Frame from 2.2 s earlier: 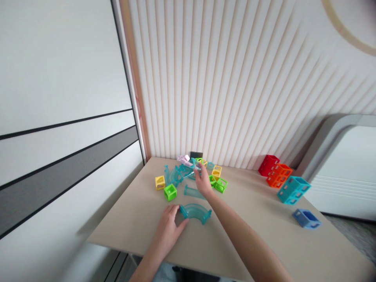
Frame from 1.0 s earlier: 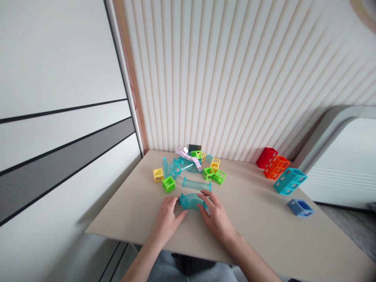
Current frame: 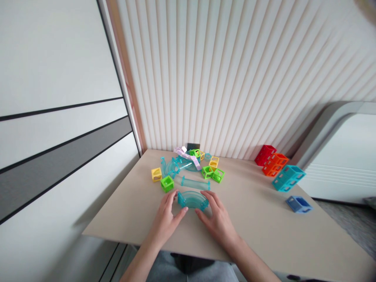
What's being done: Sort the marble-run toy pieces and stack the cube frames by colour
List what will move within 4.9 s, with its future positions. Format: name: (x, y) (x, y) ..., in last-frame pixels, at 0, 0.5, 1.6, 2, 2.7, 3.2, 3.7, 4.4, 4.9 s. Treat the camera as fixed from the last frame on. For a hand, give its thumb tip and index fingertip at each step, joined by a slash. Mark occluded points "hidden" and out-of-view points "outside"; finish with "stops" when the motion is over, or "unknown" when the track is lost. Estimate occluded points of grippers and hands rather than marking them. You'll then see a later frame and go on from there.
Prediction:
curved teal track piece: (193, 201) (193, 201) (193, 202) (193, 201) (193, 202) (194, 203) (195, 202) (226, 198) (242, 191)
curved teal track piece: (193, 197) (193, 197) (193, 197) (193, 196) (193, 197) (194, 198) (194, 197) (224, 194) (240, 187)
left hand: (183, 206)/(177, 191) (183, 205)/(179, 196) (182, 207)/(178, 197) (181, 207)/(178, 199) (181, 207)/(178, 199) (181, 207)/(177, 199) (181, 207)/(178, 201) (211, 202)/(208, 199) (229, 194)/(225, 189)
right hand: (200, 208)/(200, 193) (203, 209)/(204, 194) (202, 210)/(206, 198) (202, 209)/(205, 201) (202, 209)/(206, 201) (203, 211)/(207, 201) (204, 211)/(207, 203) (235, 207)/(237, 201) (253, 203)/(253, 198)

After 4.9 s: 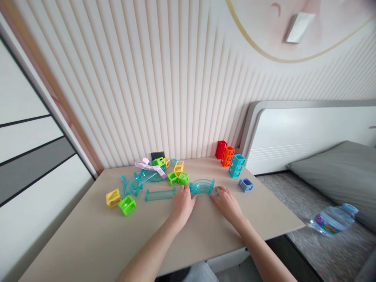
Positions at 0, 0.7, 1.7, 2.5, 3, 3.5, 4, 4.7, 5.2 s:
curved teal track piece: (202, 188) (205, 184) (204, 181) (204, 174) (202, 171) (201, 165) (201, 163) (203, 161) (202, 160)
curved teal track piece: (202, 184) (205, 180) (203, 177) (204, 170) (202, 168) (200, 162) (201, 160) (203, 158) (202, 157)
left hand: (193, 194)/(189, 190) (196, 192)/(192, 191) (185, 204)/(187, 208) (186, 203)/(185, 211) stops
right hand: (213, 195)/(214, 191) (203, 202)/(203, 192) (195, 199)/(201, 186) (196, 189)/(200, 179) (195, 186)/(199, 176) (193, 178)/(198, 169) unknown

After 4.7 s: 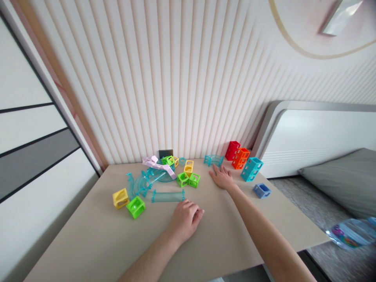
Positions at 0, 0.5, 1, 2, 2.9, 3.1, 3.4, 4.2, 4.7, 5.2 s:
curved teal track piece: (214, 161) (214, 161) (215, 160) (216, 157) (205, 157) stops
curved teal track piece: (214, 158) (214, 158) (215, 156) (216, 154) (205, 154) stops
yellow double cube frame: (189, 167) (189, 167) (189, 167) (189, 167) (189, 167) (189, 167) (189, 167) (189, 167) (182, 175) (182, 180)
straight teal tube: (168, 197) (168, 197) (168, 197) (168, 197) (168, 197) (168, 197) (168, 197) (168, 197) (175, 210) hidden
green cube frame: (183, 179) (183, 179) (183, 179) (183, 179) (183, 179) (183, 179) (183, 179) (180, 179) (172, 184) (164, 182)
green cube frame: (194, 180) (194, 180) (194, 180) (194, 180) (194, 180) (194, 180) (194, 180) (188, 185) (182, 195) (173, 199)
left hand: (202, 210)/(200, 217) (202, 210)/(200, 217) (202, 210)/(199, 217) (202, 210)/(200, 216) (202, 210)/(200, 216) (202, 210)/(200, 216) (201, 209)/(200, 214) (181, 194)/(185, 186) (172, 194)/(178, 184) (178, 192)/(179, 182)
right hand: (210, 171)/(214, 165) (206, 172)/(211, 162) (206, 170)/(211, 162) (207, 168)/(211, 159) (197, 169)/(202, 159) (197, 169)/(201, 160) (197, 170)/(201, 159) (188, 187)/(184, 176) (182, 197)/(177, 187) (184, 188)/(180, 178)

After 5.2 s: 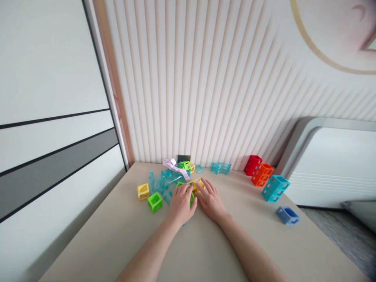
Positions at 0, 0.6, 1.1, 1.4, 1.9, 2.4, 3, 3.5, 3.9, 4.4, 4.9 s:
yellow double cube frame: (197, 186) (197, 189) (210, 183) (200, 188) (186, 188) (188, 190) (193, 189) (191, 188) (189, 189) (190, 195) (192, 195)
left hand: (193, 196)/(195, 187) (188, 200)/(194, 189) (189, 198)/(192, 183) (196, 194)/(192, 178) (182, 186)/(180, 178) (183, 187)/(183, 180) (190, 187)/(190, 184) (189, 186)/(188, 182) (191, 187)/(190, 183) (190, 193)/(192, 187) (186, 192)/(189, 181)
right hand: (199, 194)/(196, 183) (204, 191)/(201, 190) (218, 183)/(216, 184) (211, 191)/(209, 190) (195, 194)/(197, 180) (191, 205)/(200, 185) (205, 198)/(203, 182) (205, 192)/(202, 180) (200, 197)/(202, 181) (202, 198)/(200, 186) (200, 197)/(196, 194)

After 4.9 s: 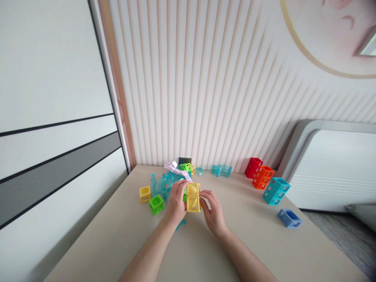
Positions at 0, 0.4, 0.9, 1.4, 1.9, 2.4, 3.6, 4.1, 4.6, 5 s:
yellow double cube frame: (193, 197) (192, 198) (212, 188) (203, 193) (202, 195) (206, 190) (194, 186) (196, 190) (195, 191) (191, 192)
yellow cube frame: (145, 194) (145, 194) (145, 194) (145, 194) (138, 180) (188, 199) (188, 200) (189, 204) (189, 205) (185, 206)
left hand: (188, 195)/(190, 183) (187, 195)/(189, 183) (187, 191)/(192, 182) (142, 201)/(146, 188) (139, 182)/(137, 176) (185, 200)/(183, 188) (186, 195)/(186, 188) (186, 198)/(189, 192) (187, 196)/(191, 193) (187, 198)/(187, 190)
right hand: (201, 199)/(197, 196) (200, 200)/(193, 190) (217, 186)/(213, 180) (204, 192)/(202, 189) (203, 193)/(201, 189) (207, 191)/(207, 185) (209, 194)/(208, 180) (205, 194)/(199, 187) (204, 195)/(198, 188) (199, 200)/(195, 188)

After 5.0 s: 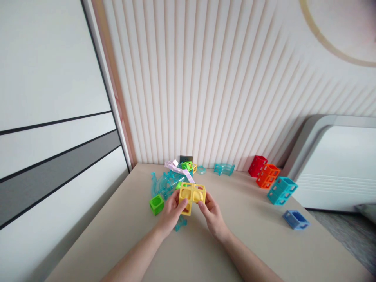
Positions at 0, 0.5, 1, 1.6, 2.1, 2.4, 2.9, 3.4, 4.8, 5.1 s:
yellow double cube frame: (193, 193) (193, 191) (192, 192) (185, 192) (188, 195) (188, 194) (187, 193) (185, 190) (185, 184) (184, 184)
yellow cube frame: (186, 208) (187, 207) (185, 206) (183, 206) hidden hidden hidden (183, 203) (181, 197) (179, 198)
yellow cube frame: (194, 168) (194, 168) (194, 168) (194, 168) (195, 167) (194, 166) (194, 165) (200, 165) (193, 196) (191, 197)
left hand: (188, 199)/(188, 190) (187, 196)/(188, 188) (186, 198)/(181, 183) (189, 200)/(179, 191) (191, 202)/(182, 190) (191, 201)/(181, 190) (190, 200)/(180, 189) (188, 197)/(179, 188) (185, 195)/(180, 183) (186, 197)/(178, 182)
right hand: (200, 201)/(196, 189) (202, 197)/(199, 185) (200, 200)/(198, 188) (206, 188)/(202, 182) (196, 169)/(196, 162) (192, 169)/(195, 164) (194, 168)/(194, 162) (203, 164)/(204, 167) (191, 205)/(192, 194) (192, 206)/(191, 196)

